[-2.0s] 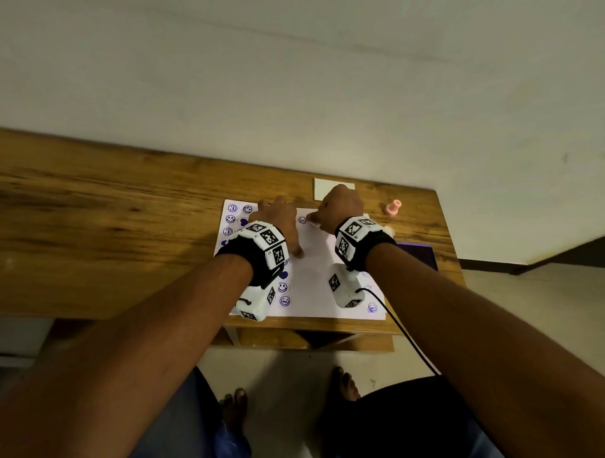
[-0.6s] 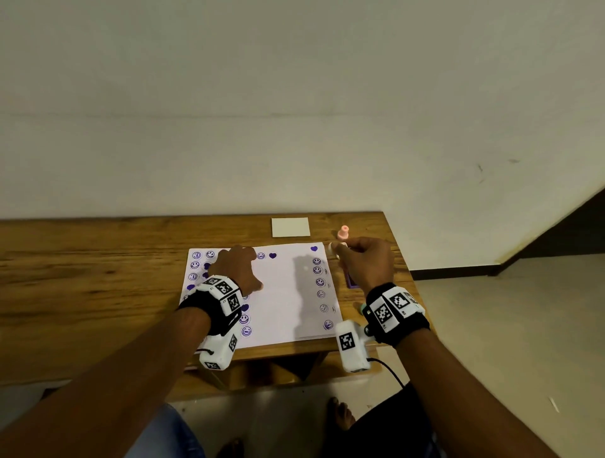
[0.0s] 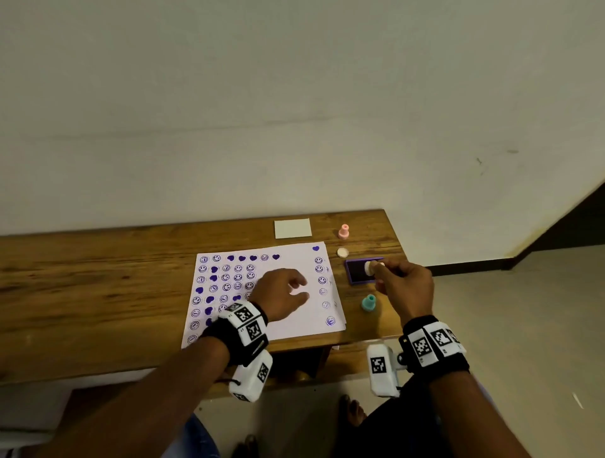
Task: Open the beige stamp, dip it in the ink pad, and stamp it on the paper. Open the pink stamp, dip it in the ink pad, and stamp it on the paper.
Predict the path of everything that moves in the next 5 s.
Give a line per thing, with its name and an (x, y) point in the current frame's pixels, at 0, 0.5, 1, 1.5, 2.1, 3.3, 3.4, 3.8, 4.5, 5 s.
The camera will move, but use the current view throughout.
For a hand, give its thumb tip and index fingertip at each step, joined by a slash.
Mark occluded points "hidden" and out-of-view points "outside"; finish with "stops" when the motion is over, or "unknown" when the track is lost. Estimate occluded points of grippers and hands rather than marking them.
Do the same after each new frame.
beige stamp: (372, 268) (387, 279) (381, 276) (379, 272) (364, 284) (373, 275) (374, 275) (387, 280) (385, 298) (385, 299)
beige stamp cap: (342, 252) (342, 252) (344, 253) (348, 260) (350, 294) (369, 278) (370, 278) hidden hidden hidden
left hand: (308, 294)/(304, 284) (355, 298)/(359, 279) (343, 259)/(350, 247) (352, 265)/(352, 251) (362, 302)/(350, 275) (380, 287)/(368, 270) (381, 286)/(369, 270) (378, 294)/(366, 269) (356, 301)/(347, 285) (313, 292)/(310, 271)
right hand: (371, 264)/(374, 263) (389, 275)/(390, 275) (385, 272)/(384, 273) (383, 268)/(382, 268) (368, 280)/(364, 277) (375, 272)/(371, 269) (375, 272)/(371, 269) (382, 274)/(384, 270) (380, 293)/(385, 278) (353, 232)/(357, 233)

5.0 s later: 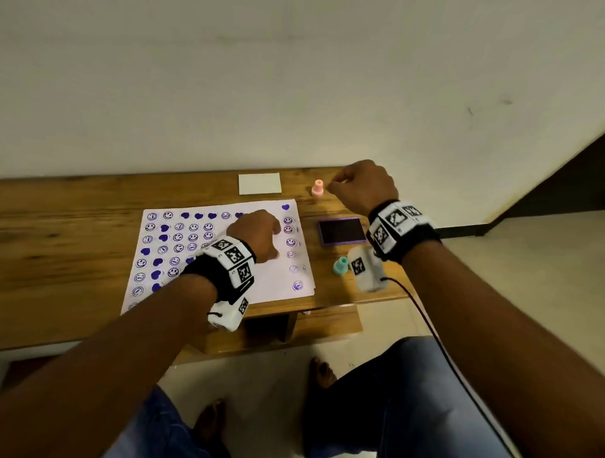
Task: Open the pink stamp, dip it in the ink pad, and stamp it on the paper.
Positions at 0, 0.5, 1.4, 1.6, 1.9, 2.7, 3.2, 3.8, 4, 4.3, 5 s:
pink stamp: (318, 187) (316, 189) (332, 202) (311, 230) (285, 243) (308, 214) (359, 197) (401, 191) (404, 194) (399, 194) (391, 193)
pink stamp cap: hidden hidden hidden hidden (279, 249) (268, 234) (281, 235) (330, 199) (326, 200) stops
left hand: (279, 253)/(277, 230) (279, 255)/(276, 232) (299, 235)/(296, 218) (304, 256)/(296, 228) (287, 261)/(276, 240) (272, 241)/(266, 223) (287, 241)/(281, 220) (333, 203)/(334, 192) (330, 207)/(331, 193) (331, 207)/(326, 194) (332, 228)/(327, 202)
right hand: (326, 184)/(331, 186) (309, 190)/(318, 188) (334, 196)/(339, 207) (314, 226)/(321, 232) (284, 249)/(283, 246) (312, 214)/(309, 215) (362, 201)/(353, 198) (408, 200)/(405, 193) (412, 202)/(406, 195) (411, 198)/(403, 195) (401, 196)/(392, 193)

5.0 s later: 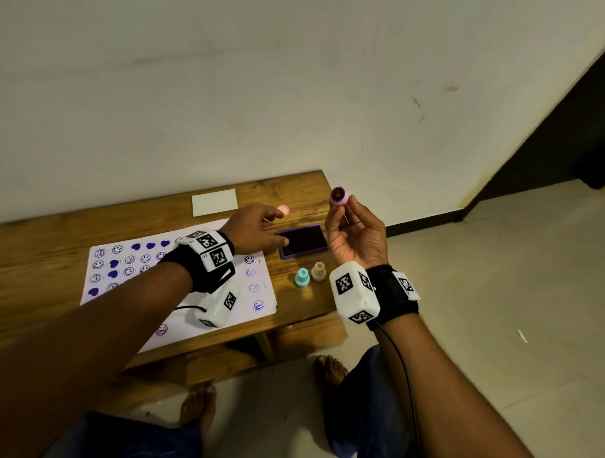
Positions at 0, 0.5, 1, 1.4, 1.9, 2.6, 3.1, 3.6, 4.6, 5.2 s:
pink stamp: (338, 196) (327, 195) (309, 226) (310, 232) (302, 238) (302, 241) (312, 225) (316, 216) (201, 230) (205, 229)
left hand: (288, 239)/(282, 213) (284, 261)/(272, 230) (290, 260)/(282, 239) (291, 261)/(282, 239) (290, 263)/(281, 239) (290, 266)/(279, 243) (287, 261)/(280, 239) (267, 250)/(253, 223) (179, 277)/(164, 254) (194, 289)/(185, 265)
right hand: (344, 200)/(338, 197) (334, 205)/(328, 200) (305, 225)/(315, 219) (308, 227)/(314, 223) (300, 237)/(306, 230) (297, 241)/(306, 236) (307, 224)/(316, 226) (317, 224)/(299, 217) (197, 226)/(207, 232) (200, 223)/(209, 228)

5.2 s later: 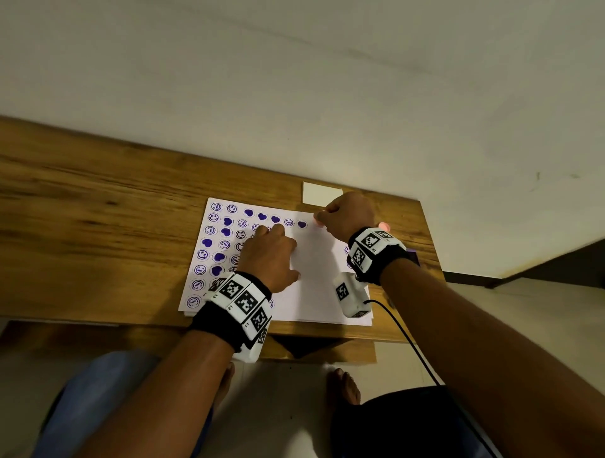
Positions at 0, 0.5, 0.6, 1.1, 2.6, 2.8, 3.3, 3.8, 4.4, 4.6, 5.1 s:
pink stamp: (320, 220) (316, 221) (316, 220) (313, 223) (360, 220) (355, 233) (366, 243) (436, 279) (448, 280) (445, 279) (439, 274)
left hand: (303, 273)/(293, 246) (303, 274)/(291, 249) (302, 274)/(291, 249) (304, 275)/(292, 248) (305, 270)/(294, 243) (304, 269)/(293, 242) (304, 246)/(296, 229) (376, 297)/(372, 279) (396, 244)/(404, 232) (384, 227)/(394, 213) (381, 234)/(390, 226)
right hand: (317, 213)/(323, 220) (315, 213)/(322, 216) (315, 213)/(322, 216) (311, 215)/(318, 217) (357, 214)/(363, 219) (353, 224)/(360, 228) (363, 235)/(370, 238) (430, 273)/(435, 271) (441, 274)/(443, 274) (443, 273)/(441, 272) (435, 270)/(434, 268)

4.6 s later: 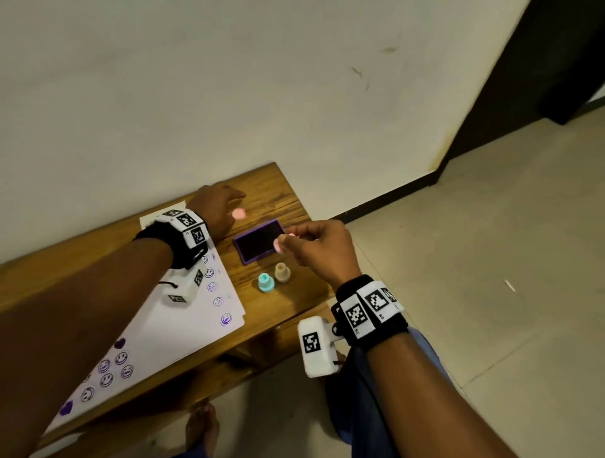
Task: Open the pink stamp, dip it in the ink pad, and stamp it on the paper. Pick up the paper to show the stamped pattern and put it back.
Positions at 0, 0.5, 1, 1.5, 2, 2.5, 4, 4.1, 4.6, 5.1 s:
pink stamp: (280, 244) (270, 243) (260, 242) (196, 271) (194, 271) (194, 272) hidden (303, 259) stops
pink stamp cap: (239, 213) (240, 214) (187, 233) (187, 281) (185, 277) (184, 278) hidden hidden hidden hidden
partly stamped paper sheet: (142, 335) (142, 335) (142, 335) (142, 335) (142, 335) (142, 335) (142, 335) (142, 335) (142, 335) (129, 319)
left hand: (234, 215)/(242, 194) (238, 222)/(245, 208) (197, 241)/(188, 225) (197, 294)/(183, 273) (194, 287)/(182, 264) (192, 287)/(182, 265) (88, 319)/(84, 308) (52, 330)/(47, 319) (82, 376)/(48, 350) (79, 378)/(46, 351)
right hand: (280, 237)/(284, 235) (270, 239)/(274, 236) (264, 231)/(263, 229) (200, 261)/(198, 252) (200, 260)/(197, 252) (199, 265)/(199, 255) (223, 261)/(236, 257) (187, 279)/(205, 268) (191, 293)/(223, 269) (182, 273)/(199, 264)

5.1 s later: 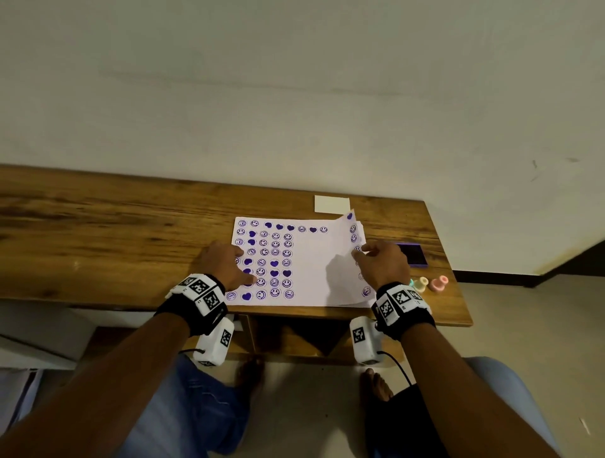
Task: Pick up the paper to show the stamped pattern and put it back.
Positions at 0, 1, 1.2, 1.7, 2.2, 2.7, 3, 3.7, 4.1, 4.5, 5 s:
partly stamped paper sheet: (299, 262) (321, 178) (326, 145) (352, 43) (355, 38) (359, 32) (362, 29) (360, 21) (327, 118) (306, 222) (301, 261)
left hand: (258, 282)/(239, 253) (212, 164)/(217, 160) (205, 117)/(211, 114) (202, 3)/(210, 7) outside outside outside outside (201, 78)/(205, 82) (222, 194)/(224, 195) (231, 245)/(233, 248)
right hand: (353, 249)/(361, 248) (414, 195)/(421, 189) (431, 158)/(438, 157) (491, 62)/(489, 58) (486, 59)/(483, 66) (494, 57)/(493, 63) (498, 53)/(502, 58) (505, 50)/(503, 50) (442, 129)/(444, 132) (379, 219)/(390, 224) (359, 251)/(366, 257)

